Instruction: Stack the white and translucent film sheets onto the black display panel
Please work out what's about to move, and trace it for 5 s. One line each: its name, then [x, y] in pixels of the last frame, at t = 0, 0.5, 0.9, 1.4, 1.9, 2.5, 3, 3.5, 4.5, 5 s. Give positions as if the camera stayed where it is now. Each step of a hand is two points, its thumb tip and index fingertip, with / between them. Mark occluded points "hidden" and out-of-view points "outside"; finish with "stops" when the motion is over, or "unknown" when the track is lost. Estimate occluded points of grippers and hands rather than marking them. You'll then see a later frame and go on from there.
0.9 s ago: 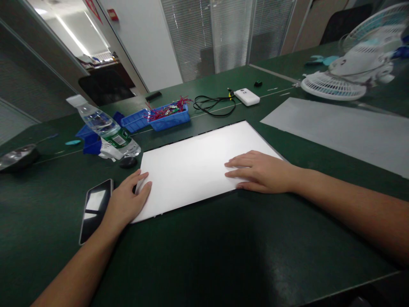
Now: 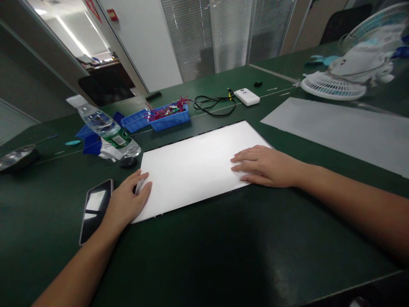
translucent film sheet: [345, 131] [345, 131] [348, 132] [350, 133] [351, 134] [339, 134] [330, 131] [320, 132] [268, 149] [258, 154]
glossy white sheet: [204, 169] [204, 169] [204, 169] [204, 169] [204, 169] [205, 167] [205, 166] [204, 166] [181, 172] [181, 172]
left hand: [149, 182]/[148, 175] [149, 182]/[148, 174] [153, 182]/[148, 175] [152, 183]/[148, 174] [153, 183]/[148, 174] [165, 205]/[167, 179] [169, 210]/[172, 185] [165, 208]/[172, 188] [167, 203]/[168, 181] [163, 198]/[166, 176]
right hand: [242, 178]/[231, 172] [269, 133]/[275, 118] [269, 134]/[274, 130] [274, 132]/[276, 130] [284, 124]/[285, 126] [266, 142]/[256, 141] [265, 170]/[252, 143] [268, 180]/[250, 148] [247, 215]/[244, 197] [251, 154]/[255, 156]

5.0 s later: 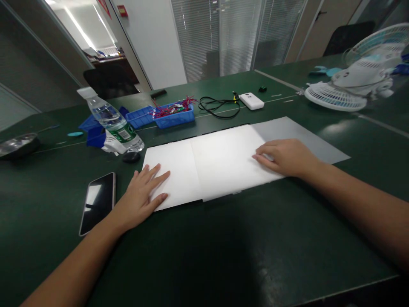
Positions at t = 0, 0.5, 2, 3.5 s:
translucent film sheet: [265, 155] [239, 162] [213, 166] [215, 165]
left hand: [166, 193]/[169, 173] [166, 194]/[167, 171] [152, 190]/[161, 168] [163, 185]/[166, 173]
right hand: [255, 157]/[258, 159] [248, 164]/[242, 157] [245, 178]/[235, 173] [260, 142]/[268, 127]

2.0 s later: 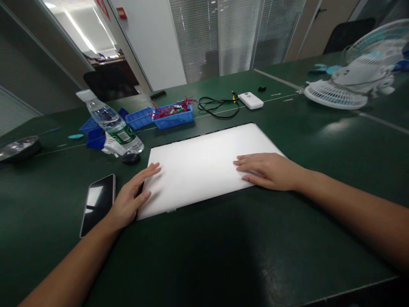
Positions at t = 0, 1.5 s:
left hand: [151, 191]/[160, 169] [163, 186]/[165, 174]
right hand: [244, 179]/[235, 173] [260, 142]/[267, 126]

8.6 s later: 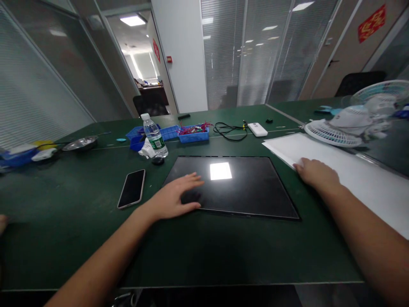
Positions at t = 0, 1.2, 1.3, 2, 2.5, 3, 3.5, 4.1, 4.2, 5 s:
matte grayish film sheet: [295, 162] [222, 170] [217, 174] [214, 176] stops
frosted silvery film sheet: hidden [344, 218] [344, 218] hidden hidden [287, 154] [266, 153] [264, 150] [259, 150] [230, 173]
left hand: [199, 205]/[204, 184] [178, 172]/[177, 166] [182, 178]/[179, 167] [177, 178]/[181, 172] [176, 178]/[180, 171] [176, 178]/[181, 172] [177, 178]/[181, 172] [177, 178]/[181, 172] [177, 178]/[181, 172] [179, 175]/[181, 169]
right hand: [293, 162]/[299, 165] [231, 188]/[225, 186] [228, 192]/[222, 189] [265, 159]/[265, 160] [279, 155]/[279, 151] [296, 158]/[300, 162] [258, 162]/[260, 164] [274, 165]/[271, 162] [271, 166]/[269, 164] [232, 192]/[222, 191]

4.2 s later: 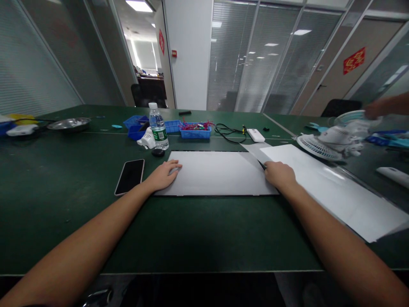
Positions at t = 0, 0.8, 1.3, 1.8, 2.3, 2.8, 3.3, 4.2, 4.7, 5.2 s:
glossy white sheet: [332, 184] [332, 184] [332, 184] [332, 184] [332, 184] [323, 182] [321, 182] [321, 183] [327, 187] [273, 171]
frosted silvery film sheet: [258, 154] [233, 171] [217, 173] stops
right hand: [268, 169]/[265, 168] [232, 189]/[223, 188] [248, 168]/[242, 166] [261, 164]/[260, 164] [263, 163]/[262, 160] [273, 165]/[279, 167] [272, 165]/[279, 161] [268, 164]/[272, 162] [282, 163]/[285, 157] [248, 170]/[241, 160]

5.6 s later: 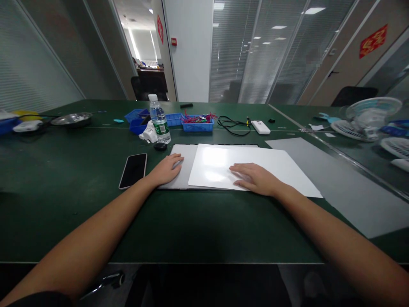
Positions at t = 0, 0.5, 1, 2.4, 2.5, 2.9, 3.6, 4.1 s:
translucent film sheet: [342, 183] [342, 183] [342, 183] [342, 183] [342, 183] [342, 183] [342, 183] [327, 178]
glossy white sheet: [249, 169] [243, 169] [225, 170] [218, 166] stops
right hand: [236, 181]/[229, 169] [262, 159]/[261, 159] [252, 160]/[251, 156] [260, 162]/[256, 156] [260, 161]/[256, 156] [259, 160]/[256, 156] [282, 158]/[286, 157] [280, 151]/[281, 153]

